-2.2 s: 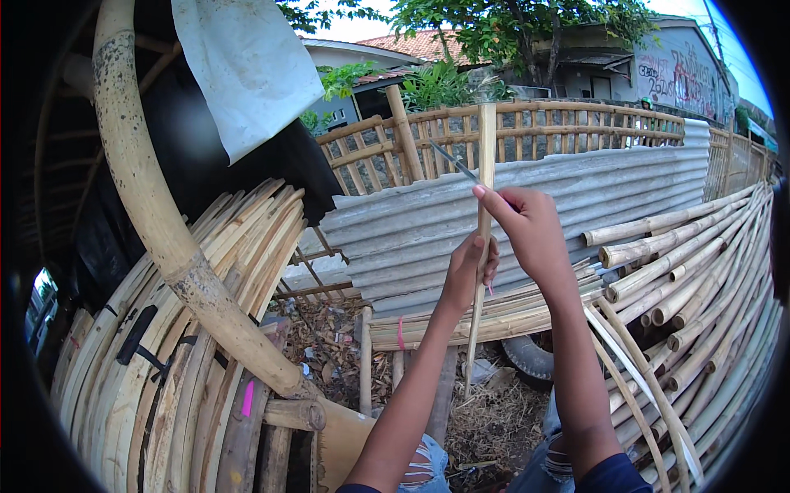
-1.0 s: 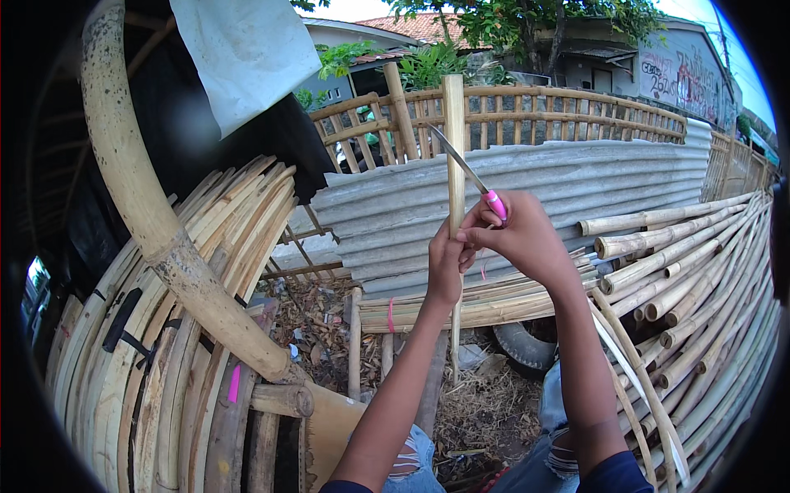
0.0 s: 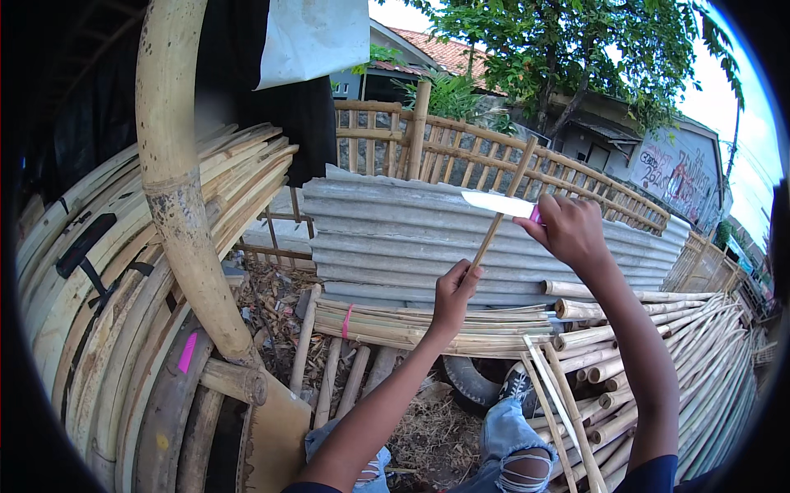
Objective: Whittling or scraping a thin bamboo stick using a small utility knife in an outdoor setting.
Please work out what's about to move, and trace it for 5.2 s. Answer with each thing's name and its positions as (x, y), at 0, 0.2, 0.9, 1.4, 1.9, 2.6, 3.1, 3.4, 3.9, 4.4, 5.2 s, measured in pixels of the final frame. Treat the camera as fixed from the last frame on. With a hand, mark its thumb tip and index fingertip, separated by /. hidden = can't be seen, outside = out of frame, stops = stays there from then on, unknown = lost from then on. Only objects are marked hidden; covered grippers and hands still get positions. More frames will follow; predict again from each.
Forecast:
thin bamboo stick: (478, 261) (474, 256) (451, 252) (419, 239) (426, 243) (439, 242) (430, 243) (421, 244) (433, 249) (402, 250) (424, 247)
small knife with pink handle: (531, 212) (575, 106) (487, 221) (471, 136) (474, 185) (473, 207) (503, 173) (473, 191) (476, 196) (470, 73) (459, 198)
left hand: (478, 266)/(476, 282) (473, 260)/(469, 277) (459, 256)/(451, 273) (430, 246)/(429, 260) (433, 249)/(427, 266) (444, 256)/(439, 272) (430, 252)/(430, 266) (425, 250)/(426, 262) (442, 257)/(432, 273) (415, 256)/(410, 269) (426, 252)/(430, 270)
right hand: (517, 217)/(550, 217) (562, 113)/(582, 140) (481, 234)/(514, 213) (472, 130)/(503, 132) (464, 192)/(496, 187) (470, 208)/(504, 200) (492, 177)/(519, 179) (461, 208)/(493, 198) (469, 212)/(500, 193) (472, 79)/(498, 101) (448, 212)/(483, 193)

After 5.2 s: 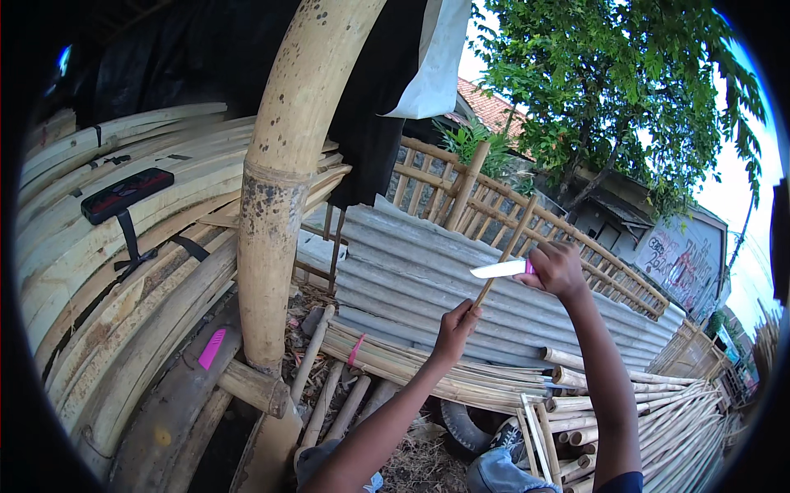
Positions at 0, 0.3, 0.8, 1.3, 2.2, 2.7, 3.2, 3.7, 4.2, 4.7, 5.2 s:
thin bamboo stick: (479, 301) (454, 289) (430, 278) (425, 279) (410, 288) (418, 291) (425, 304) (427, 304) (437, 301) (442, 302) (451, 304)
small knife with pink handle: (523, 266) (496, 246) (452, 263) (500, 200) (445, 237) (441, 297) (448, 298) (451, 294) (455, 293) (470, 269) (499, 226)
left hand: (481, 306)/(477, 321) (456, 292)/(452, 309) (431, 283)/(429, 300) (423, 283)/(424, 299) (414, 288)/(414, 306) (420, 296)/(422, 313) (430, 300)/(431, 318) (429, 303)/(432, 312) (439, 304)/(439, 320) (445, 305)/(444, 318) (452, 307)/(451, 319)
right hand: (513, 276)/(543, 266) (487, 255)/(519, 242) (447, 265)/(477, 263) (483, 216)/(513, 214) (441, 241)/(472, 228) (439, 305)/(464, 289) (453, 290)/(477, 279) (461, 296)/(475, 284) (458, 298)/(481, 285) (469, 281)/(494, 270) (485, 246)/(510, 248)

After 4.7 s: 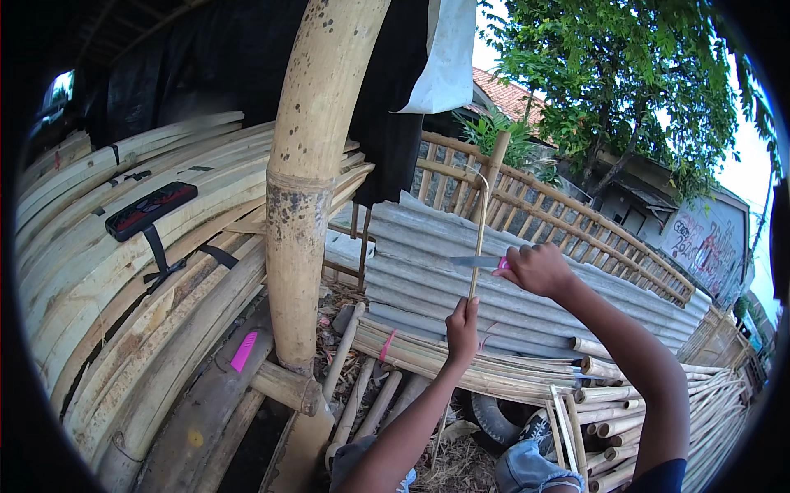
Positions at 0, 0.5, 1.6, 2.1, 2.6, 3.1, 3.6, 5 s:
thin bamboo stick: (472, 296) (481, 298) (491, 301) (485, 304) (504, 310) (507, 310) (504, 307) (493, 311)
small knife with pink handle: (497, 263) (524, 218) (539, 236) (565, 232) (537, 270) (595, 205) (539, 250) (544, 297)
left hand: (475, 299)/(474, 312) (481, 301)/(481, 313) (494, 305)/(492, 313) (489, 306)/(486, 319) (514, 312)/(508, 328) (512, 311)/(506, 327) (509, 309)/(506, 324) (496, 313)/(493, 331)
right hand: (497, 274)/(522, 262) (511, 240)/(536, 239) (523, 263)/(545, 262) (560, 240)/(576, 246) (540, 267)/(562, 264) (595, 214)/(600, 234) (531, 269)/(558, 266) (539, 304)/(550, 314)

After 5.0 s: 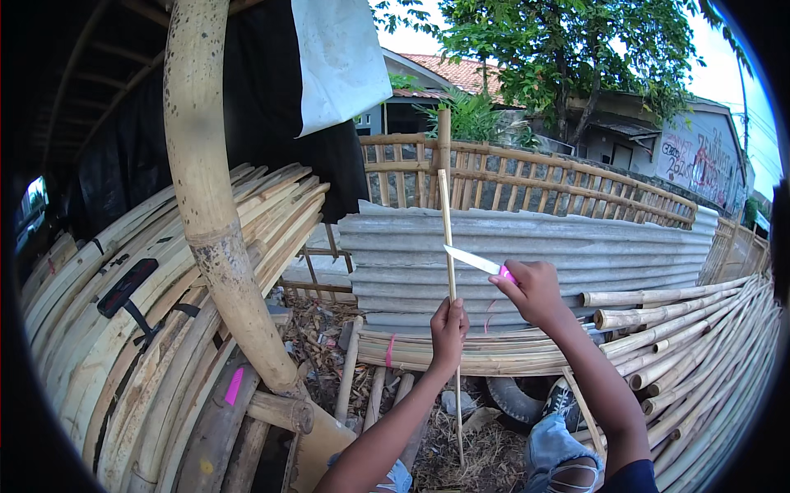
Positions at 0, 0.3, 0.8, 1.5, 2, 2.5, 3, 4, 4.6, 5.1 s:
thin bamboo stick: (452, 297) (479, 298) (445, 281) (460, 269) (487, 283) (489, 298) (537, 422) (467, 297) (448, 265) (439, 291)
small knife with pink handle: (499, 270) (592, 93) (511, 314) (535, 249) (535, 248) (511, 241) (538, 234) (408, 351) (579, 256) (371, 352)
left hand: (455, 299)/(458, 318) (480, 299)/(481, 318) (444, 274)/(448, 291) (471, 261)/(465, 271) (489, 300)/(479, 285) (464, 228)/(452, 196) (498, 454)/(508, 389) (442, 198)/(450, 223) (442, 182)/(448, 208) (416, 185)/(424, 210)
right hand: (492, 279)/(514, 285) (581, 103)/(587, 133) (510, 309)/(511, 332) (524, 246)/(517, 271) (507, 252)/(514, 248) (485, 258)/(494, 264) (519, 239)/(511, 255) (419, 323)/(420, 359) (592, 226)/(574, 248) (385, 314)/(412, 355)

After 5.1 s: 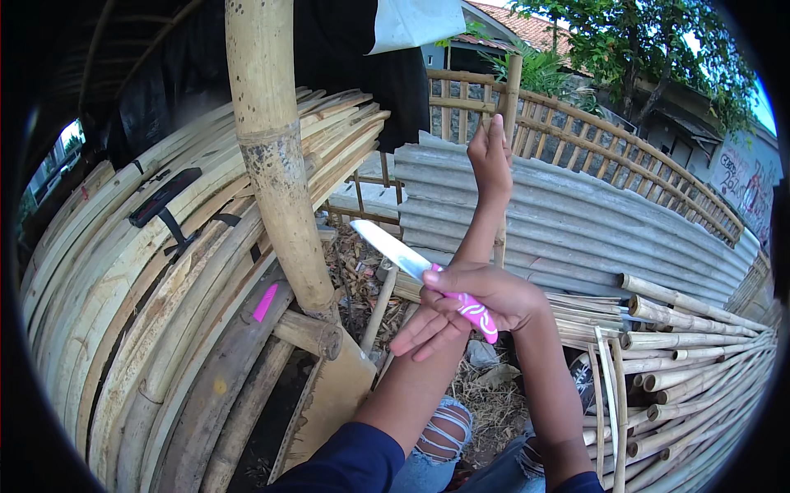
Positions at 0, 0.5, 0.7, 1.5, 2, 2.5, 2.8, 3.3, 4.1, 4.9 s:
thin bamboo stick: (501, 228) (504, 219) (510, 228) (496, 268) (511, 304) (514, 317) (523, 329) (545, 337) (551, 349) (555, 351)
small knife with pink handle: (431, 274) (523, 204) (576, 204) (518, 245) (474, 340) (464, 350) (479, 357) (496, 353) (521, 365) (503, 369)
left hand: (493, 116)/(498, 143) (494, 121)/(500, 148) (500, 125)/(505, 154) (448, 199)/(474, 205) (455, 275)/(477, 278) (443, 292)/(475, 289) (465, 316)/(491, 307) (508, 343)/(518, 319) (505, 360)/(527, 340) (501, 354)/(525, 341)
right hand: (453, 235)/(473, 284) (532, 193)/(520, 233) (569, 189)/(542, 218) (526, 253)/(505, 291) (479, 347)/(460, 370) (464, 355)/(453, 378) (480, 359)/(469, 381) (499, 364)/(482, 384) (528, 372)/(496, 395) (498, 395)/(502, 376)

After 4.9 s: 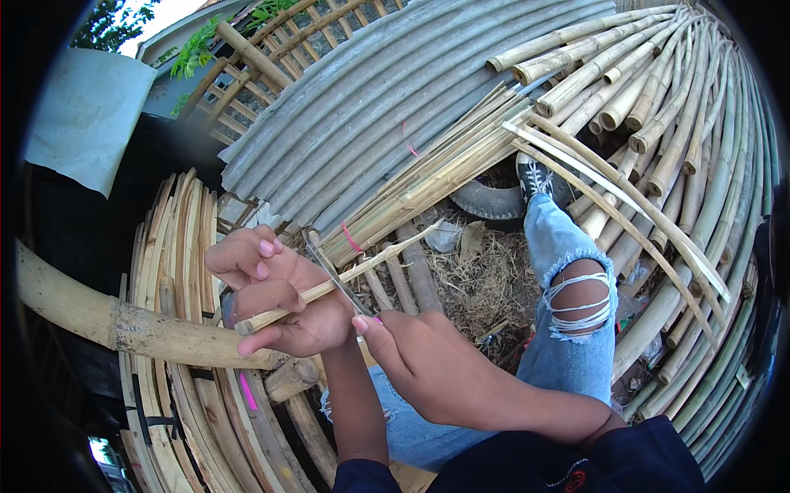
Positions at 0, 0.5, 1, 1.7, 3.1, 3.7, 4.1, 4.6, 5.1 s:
thin bamboo stick: (343, 277) (339, 280) (324, 262) (321, 268) (344, 262) (348, 277) (352, 271) (347, 265) (348, 278)
small knife with pink handle: (360, 311) (401, 291) (373, 274) (400, 256) (379, 282) (379, 283) (404, 267) (382, 282) (375, 308)
left hand: (233, 374)/(296, 304) (241, 367)/(299, 297) (220, 341)/(273, 280) (220, 358)/(272, 289) (220, 359)/(271, 305) (247, 397)/(301, 322) (248, 383)/(300, 323) (228, 369)/(284, 311) (236, 385)/(288, 323)
right hand: (378, 339)/(373, 313) (402, 315)/(398, 298) (372, 295)/(383, 308) (391, 273)/(400, 287) (373, 289)/(385, 314) (385, 288)/(392, 312) (400, 278)/(407, 305) (389, 286)/(398, 312) (377, 304)/(393, 330)

